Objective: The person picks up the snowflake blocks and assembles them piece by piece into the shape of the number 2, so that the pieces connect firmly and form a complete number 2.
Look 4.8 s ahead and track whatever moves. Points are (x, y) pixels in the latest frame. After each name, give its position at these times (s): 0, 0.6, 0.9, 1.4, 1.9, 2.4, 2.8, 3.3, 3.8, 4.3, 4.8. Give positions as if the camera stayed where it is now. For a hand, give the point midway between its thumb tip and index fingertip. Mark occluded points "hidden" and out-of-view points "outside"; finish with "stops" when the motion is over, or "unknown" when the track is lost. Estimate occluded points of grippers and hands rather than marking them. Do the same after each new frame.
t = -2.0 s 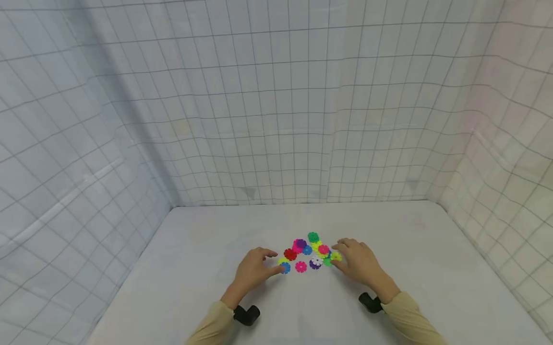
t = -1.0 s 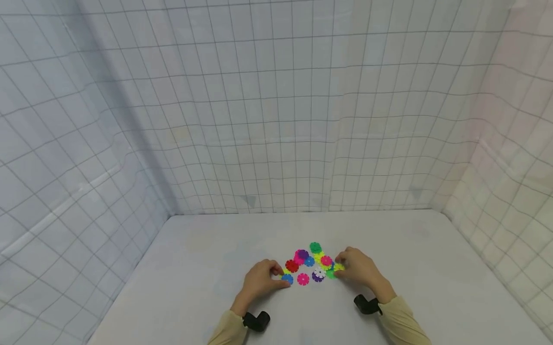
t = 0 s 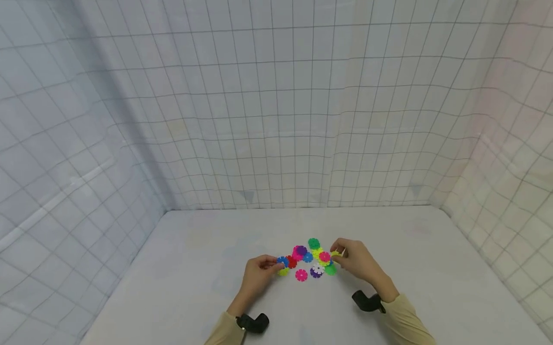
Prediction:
blue snowflake block: (283, 262) (291, 234) (296, 239) (299, 246) (300, 249) (300, 251) (301, 249) (299, 247) (291, 242) (288, 240) (280, 237)
yellow snowflake block: (336, 254) (317, 233) (316, 241) (315, 247) (313, 250) (311, 252) (311, 249) (308, 248) (302, 240) (299, 238) (290, 231)
left hand: (274, 264) (280, 236) (286, 239) (286, 248) (287, 250) (287, 252) (288, 250) (291, 245) (282, 241) (278, 240) (269, 235)
right hand: (322, 256) (309, 233) (311, 239) (310, 249) (308, 256) (309, 260) (308, 255) (307, 253) (310, 243) (315, 255) (317, 257)

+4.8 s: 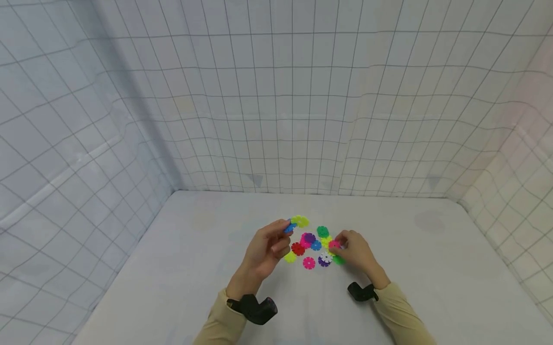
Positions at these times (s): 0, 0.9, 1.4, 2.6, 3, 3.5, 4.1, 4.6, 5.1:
blue snowflake block: (289, 227) (291, 229) (299, 231) (305, 236) (308, 238) (308, 240) (309, 240) (310, 241) (297, 242)
yellow snowflake block: (300, 221) (301, 222) (311, 230) (319, 237) (320, 239) (320, 243) (321, 242) (320, 239) (314, 240)
pink snowflake block: (335, 245) (332, 232) (338, 234) (339, 239) (337, 240) (337, 241) (334, 241) (333, 243) (325, 242)
left hand: (277, 225) (278, 225) (288, 229) (294, 234) (297, 236) (298, 240) (298, 241) (304, 236) (304, 241)
right hand: (324, 247) (321, 232) (330, 231) (332, 237) (331, 238) (330, 241) (328, 242) (329, 240) (325, 236)

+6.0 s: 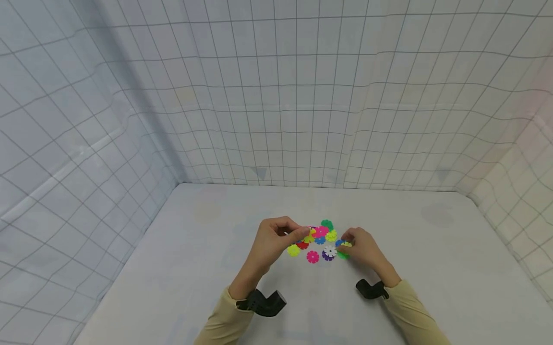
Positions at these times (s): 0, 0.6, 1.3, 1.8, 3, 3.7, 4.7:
yellow snowflake block: (347, 244) (344, 237) (339, 229) (336, 230) (337, 236) stops
right hand: (331, 245) (331, 238) (331, 228) (329, 232) (326, 243) (326, 244) (325, 247)

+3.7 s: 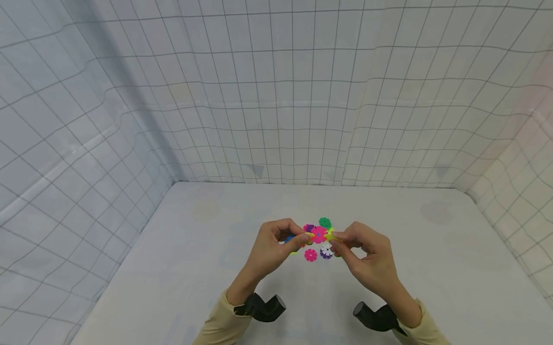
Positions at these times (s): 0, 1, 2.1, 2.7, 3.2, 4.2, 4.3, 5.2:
yellow snowflake block: (308, 235) (309, 237) (307, 236) (304, 233) (301, 231) stops
pink snowflake block: (319, 235) (318, 237) (317, 236) (315, 234) (312, 231) (307, 230) stops
yellow snowflake block: (334, 237) (334, 238) (330, 236) (327, 237) (324, 233) (318, 229) stops
left hand: (299, 240) (299, 242) (299, 241) (297, 238) (294, 234) (287, 228) stops
right hand: (324, 243) (323, 247) (321, 246) (319, 246) (321, 236) (318, 250) stops

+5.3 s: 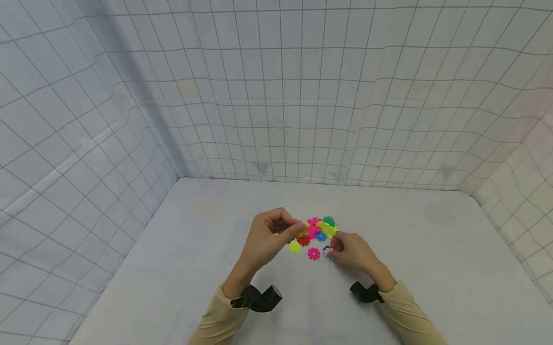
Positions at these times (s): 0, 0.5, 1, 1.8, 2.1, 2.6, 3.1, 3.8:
white snowflake block: (329, 251) (329, 248) (333, 233) (347, 230) (347, 232) (346, 231) (344, 233) (339, 237)
left hand: (292, 228) (293, 228) (289, 226) (290, 226) (291, 227) (296, 230) (299, 231) (306, 232)
right hand: (321, 253) (318, 248) (321, 236) (338, 229) (339, 230) (339, 231) (335, 232) (331, 235)

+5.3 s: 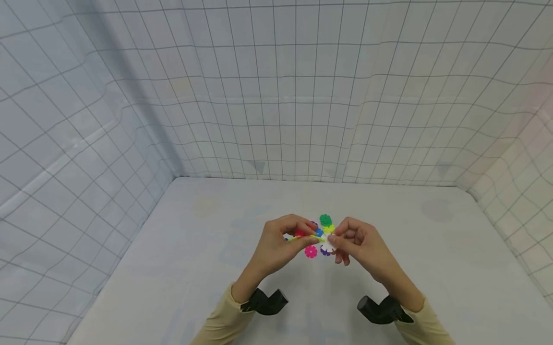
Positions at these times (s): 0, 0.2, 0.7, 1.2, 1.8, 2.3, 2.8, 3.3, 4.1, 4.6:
blue snowflake block: hidden (287, 237) (288, 220) (304, 217) (313, 206) stops
yellow snowflake block: (294, 238) (293, 237) (303, 218) (317, 215) (324, 206) stops
pink snowflake block: (304, 231) (304, 232) (313, 220) (328, 214) (335, 209) stops
yellow snowflake block: (318, 239) (317, 240) (324, 228) (340, 219) (347, 214) stops
white snowflake block: (329, 242) (326, 247) (333, 237) (349, 228) (357, 221) stops
left hand: (306, 240) (307, 236) (292, 213) (287, 224) (286, 245) (286, 244) (286, 243) (285, 241) stops
right hand: (323, 240) (322, 246) (325, 241) (345, 228) (355, 222) stops

